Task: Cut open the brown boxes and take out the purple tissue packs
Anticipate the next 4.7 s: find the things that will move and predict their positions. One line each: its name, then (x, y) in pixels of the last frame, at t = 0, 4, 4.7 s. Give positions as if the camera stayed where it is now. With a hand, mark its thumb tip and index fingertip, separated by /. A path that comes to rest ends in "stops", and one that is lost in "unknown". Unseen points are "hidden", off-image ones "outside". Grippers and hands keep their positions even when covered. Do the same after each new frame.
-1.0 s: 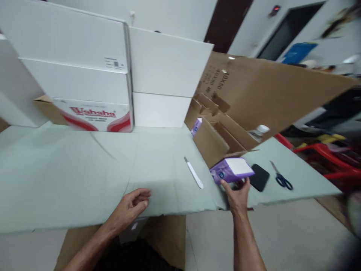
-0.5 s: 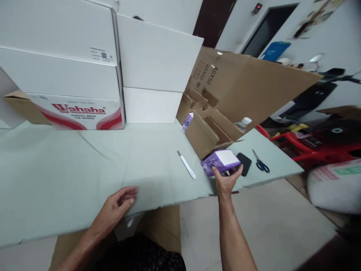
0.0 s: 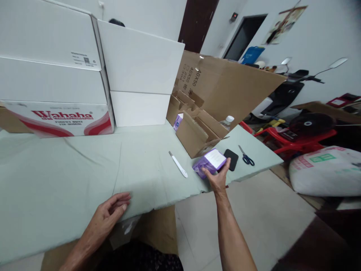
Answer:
purple tissue pack: (210, 163) (206, 155) (206, 155)
taped brown cardboard box: (12, 120) outside (67, 169)
left hand: (131, 203)/(131, 196) outside (33, 175)/(21, 183)
right hand: (202, 167)/(229, 156) (165, 169)/(165, 165) (164, 170)/(164, 165)

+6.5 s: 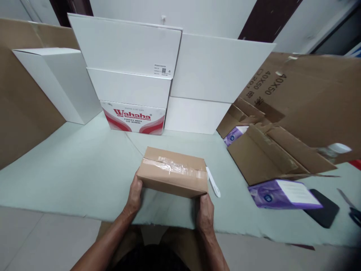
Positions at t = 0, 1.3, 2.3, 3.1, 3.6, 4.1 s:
white utility knife: (213, 182) (213, 182) (213, 182) (211, 185) (222, 178) (207, 177)
left hand: (139, 178)/(144, 166) (152, 182)/(144, 166) (152, 182)/(146, 169) (152, 182)/(147, 169) (151, 182)/(146, 167) (147, 181)/(144, 165)
right hand: (204, 192)/(195, 180) (211, 186)/(213, 181) (210, 187)/(210, 182) (209, 186)/(210, 181) (220, 185)/(224, 184) (211, 182)/(210, 173)

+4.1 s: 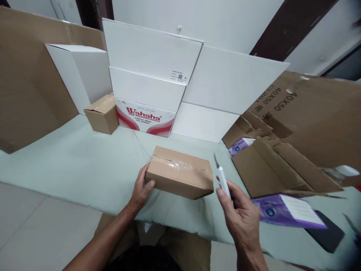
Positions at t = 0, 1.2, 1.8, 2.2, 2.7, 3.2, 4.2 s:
white utility knife: (222, 178) (177, 164) (172, 162) (173, 160) (174, 162) (187, 164) (187, 166)
left hand: (153, 180)/(150, 164) (156, 168)/(160, 148) (155, 168)/(160, 148) (155, 167)/(159, 148) (155, 167)/(159, 149) (153, 170)/(161, 153) (154, 169)/(161, 153)
right hand: (217, 187)/(216, 179) (187, 168)/(182, 168) (181, 166)/(181, 169) (184, 162)/(183, 164) (184, 164)/(182, 166) (199, 164)/(195, 168) (204, 168)/(200, 172)

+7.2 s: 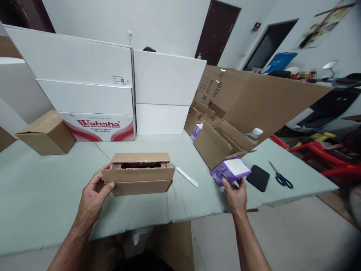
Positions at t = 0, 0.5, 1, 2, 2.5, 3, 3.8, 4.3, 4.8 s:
taped brown cardboard box: (140, 174) (140, 174) (143, 173) (142, 178) (148, 174) (153, 172) (150, 171) (154, 181) (154, 191)
yellow snack box: hidden hidden hidden (134, 177) (134, 177) (134, 177) (130, 168) (120, 166) hidden
open empty brown cardboard box: (222, 143) (210, 129) (202, 119) (198, 120) stops
left hand: (114, 179)/(112, 173) (115, 179)/(113, 173) (113, 180)/(112, 177) (98, 200)/(106, 193) (124, 182)/(134, 181) (122, 183)/(132, 177) (122, 186)/(127, 162) (122, 185)/(125, 159) (129, 207)/(118, 152)

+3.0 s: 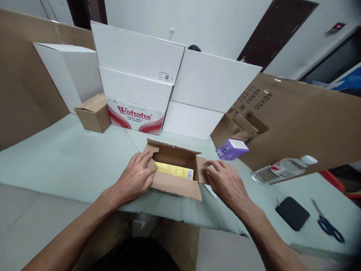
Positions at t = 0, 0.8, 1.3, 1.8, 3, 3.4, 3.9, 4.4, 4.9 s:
taped brown cardboard box: (174, 170) (173, 168) (176, 178) (182, 188) stops
yellow snack box: (174, 171) (166, 161) (176, 157) hidden (225, 164) (220, 155) (221, 155) hidden (160, 144)
left hand: (150, 172)/(158, 169) (148, 175)/(157, 154) (149, 174)/(157, 151) (172, 195)/(161, 144) (171, 165)/(157, 141) (172, 163)/(159, 142) (172, 162)/(160, 142) (161, 164)/(158, 141) (130, 148)/(131, 138)
right hand: (210, 171)/(206, 175) (180, 167)/(178, 160) (190, 162)/(187, 147) (211, 160)/(198, 157) (210, 186)/(235, 171) (209, 182)/(231, 167) (210, 183)/(232, 168) (205, 188)/(234, 173) (202, 198)/(215, 185)

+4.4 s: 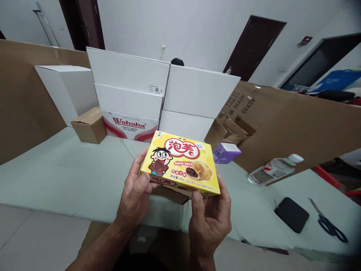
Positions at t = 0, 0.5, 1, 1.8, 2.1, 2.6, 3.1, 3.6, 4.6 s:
taped brown cardboard box: (172, 194) (172, 194) (173, 177) (263, 188) (256, 179) (252, 174) stops
yellow snack box: (180, 163) (147, 151) (133, 147) (157, 168) (159, 170) (165, 172) (170, 175) (174, 182) (230, 224)
left hand: (149, 169)/(148, 148) (121, 156)/(122, 146) (109, 152)/(112, 143) (141, 168)/(140, 160) (145, 169)/(143, 161) (151, 169)/(148, 161) (157, 171)/(154, 163) (161, 177)/(155, 168) (189, 227)/(189, 197)
right hand: (193, 191)/(218, 174) (195, 202)/(206, 188) (188, 198)/(182, 189) (270, 211)/(272, 207) (264, 198)/(266, 202) (255, 190)/(258, 195) (250, 185)/(251, 189) (239, 192)/(254, 184) (243, 226)/(236, 208)

